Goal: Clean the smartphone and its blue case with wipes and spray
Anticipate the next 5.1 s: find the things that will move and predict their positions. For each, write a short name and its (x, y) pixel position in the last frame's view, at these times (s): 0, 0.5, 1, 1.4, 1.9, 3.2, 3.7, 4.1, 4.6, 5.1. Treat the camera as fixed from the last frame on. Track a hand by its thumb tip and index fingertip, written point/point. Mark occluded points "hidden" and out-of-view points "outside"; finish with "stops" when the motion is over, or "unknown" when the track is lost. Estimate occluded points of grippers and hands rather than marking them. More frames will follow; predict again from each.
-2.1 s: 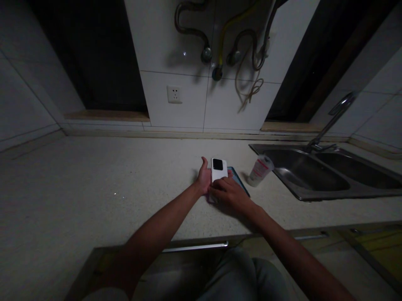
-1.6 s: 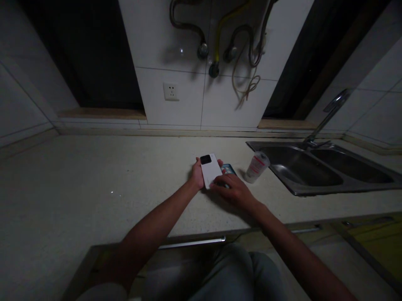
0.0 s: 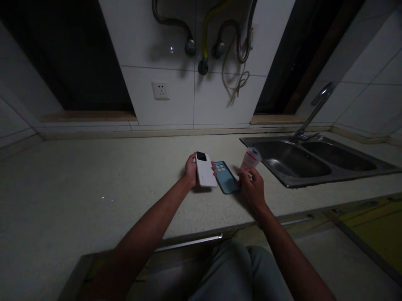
white smartphone with black screen: (205, 170) (203, 169) (206, 174) (209, 178) (212, 180) (220, 173) (217, 174) (217, 175) (216, 173) (215, 169)
blue phone case: (225, 177) (225, 177) (225, 177) (225, 177) (225, 177) (221, 178) (217, 176) (218, 177) (216, 175) (215, 171)
right hand: (240, 170)/(241, 176) (240, 176)/(243, 175) (235, 180)/(234, 177) (234, 183)/(234, 181) (231, 183)/(229, 175) (221, 180)/(222, 175) (223, 180)/(222, 170) (223, 182)/(221, 171) (221, 182)/(221, 170) (217, 189)/(221, 169)

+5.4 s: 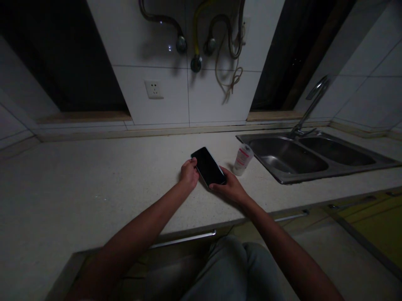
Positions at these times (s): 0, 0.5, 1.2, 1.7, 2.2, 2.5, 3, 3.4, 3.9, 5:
white smartphone with black screen: (208, 167) (201, 172) (200, 177) (198, 178) (198, 178) (198, 178) (198, 179) (199, 176) (199, 172) (199, 171)
blue phone case: (208, 169) (201, 173) (200, 179) (198, 179) (198, 179) (198, 179) (198, 180) (199, 177) (198, 174) (199, 173)
left hand: (197, 159)/(195, 160) (193, 157)/(191, 160) (191, 164)/(186, 167) (179, 165)/(177, 168) (180, 164)/(179, 167) (182, 164)/(181, 167) (182, 164)/(182, 167) (197, 165)/(193, 171) (205, 165)/(205, 167) (191, 152)/(207, 161)
right hand: (210, 186)/(212, 168) (217, 175)/(216, 166) (220, 174)/(216, 174) (209, 189)/(216, 197) (209, 188)/(216, 195) (209, 188)/(216, 195) (211, 183)/(210, 178) (205, 188)/(206, 177) (202, 196)/(204, 173) (213, 178)/(210, 170)

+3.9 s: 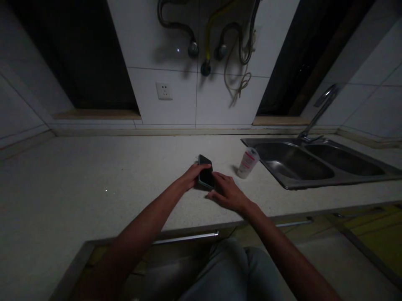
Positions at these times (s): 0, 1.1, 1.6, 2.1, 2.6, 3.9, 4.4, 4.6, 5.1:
white smartphone with black screen: (205, 172) (206, 171) (206, 173) (207, 173) (208, 172) (198, 166) (200, 163) (203, 154) (202, 154)
blue phone case: (205, 174) (206, 173) (206, 175) (207, 175) (208, 174) (198, 166) (200, 163) (205, 153) (204, 152)
left hand: (211, 166)/(210, 168) (198, 153)/(213, 162) (193, 151)/(213, 160) (193, 152)/(213, 160) (208, 159)/(212, 162) (189, 149)/(196, 158) (190, 148)/(198, 157) unknown
right hand: (208, 196)/(209, 173) (219, 179)/(216, 171) (218, 181)/(214, 178) (216, 182)/(213, 178) (223, 177)/(216, 171) (206, 173)/(202, 172) (210, 168)/(207, 168) (209, 164)/(207, 164) (208, 165)/(205, 162)

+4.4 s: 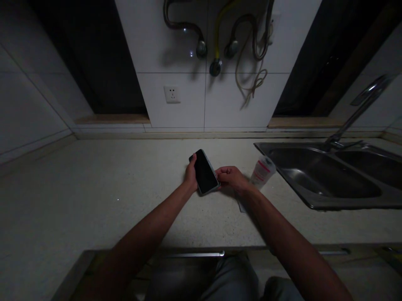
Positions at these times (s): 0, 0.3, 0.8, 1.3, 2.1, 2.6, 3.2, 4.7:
white smartphone with black screen: (204, 172) (208, 163) (207, 162) (202, 167) (208, 167) (202, 173) (199, 173) (195, 176)
blue phone case: (205, 173) (211, 162) (209, 161) (203, 164) (208, 164) (201, 167) (200, 166) (223, 163)
right hand: (216, 178)/(213, 178) (216, 173)/(214, 172) (214, 174)/(211, 170) (216, 170)/(211, 169) (215, 174)/(212, 173) (210, 180)/(209, 176) (212, 182)/(206, 171) (231, 169)/(240, 157)

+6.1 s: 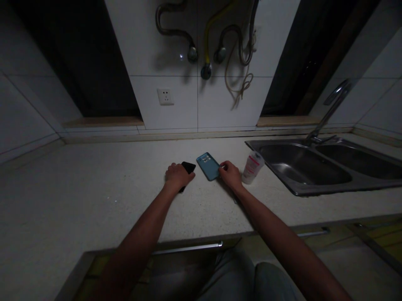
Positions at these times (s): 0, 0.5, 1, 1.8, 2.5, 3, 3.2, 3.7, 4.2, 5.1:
blue phone case: (209, 166) (206, 171) (204, 176) stops
white and pink cleaner tube: (252, 167) (252, 167) (252, 167) (252, 167) (247, 166) (234, 168) (233, 171) (235, 174) stops
left hand: (193, 173)/(180, 169) (187, 172)/(174, 169) (204, 175)/(202, 166) (198, 177)/(203, 173) (220, 183)/(226, 177) (229, 184)/(223, 168) (230, 188)/(225, 171) (232, 193)/(230, 177) (234, 195)/(232, 179) (236, 194)/(233, 177)
right hand: (221, 168)/(219, 167) (215, 176)/(212, 167) (212, 182)/(208, 182) (270, 161)/(276, 155) (251, 153)/(250, 157) (252, 152)/(234, 155) (249, 153)/(230, 157) (246, 154)/(235, 163) (243, 153)/(237, 162) (240, 154)/(237, 162)

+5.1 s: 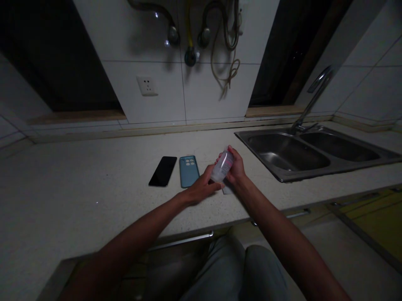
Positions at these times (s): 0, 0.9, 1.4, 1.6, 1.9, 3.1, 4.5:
white and pink cleaner tube: (222, 166) (222, 170) (233, 168) (232, 164) (242, 157) stops
white wipe: (227, 189) (227, 189) (227, 189) (227, 189) (227, 189) (216, 171) (209, 178)
translucent tube cap: hidden hidden (219, 191) (215, 179) (223, 165) stops
left hand: (224, 186)/(221, 169) (226, 195)/(222, 180) (224, 200)/(227, 190) (224, 190)/(223, 177) (221, 185)/(219, 171) (204, 162)/(211, 164) (212, 166)/(213, 168)
right hand: (228, 145)/(224, 153) (225, 146)/(219, 158) (235, 143)/(228, 155) (240, 142)/(231, 152) (256, 145)/(248, 148) (257, 149)/(249, 149) (257, 148)/(250, 150)

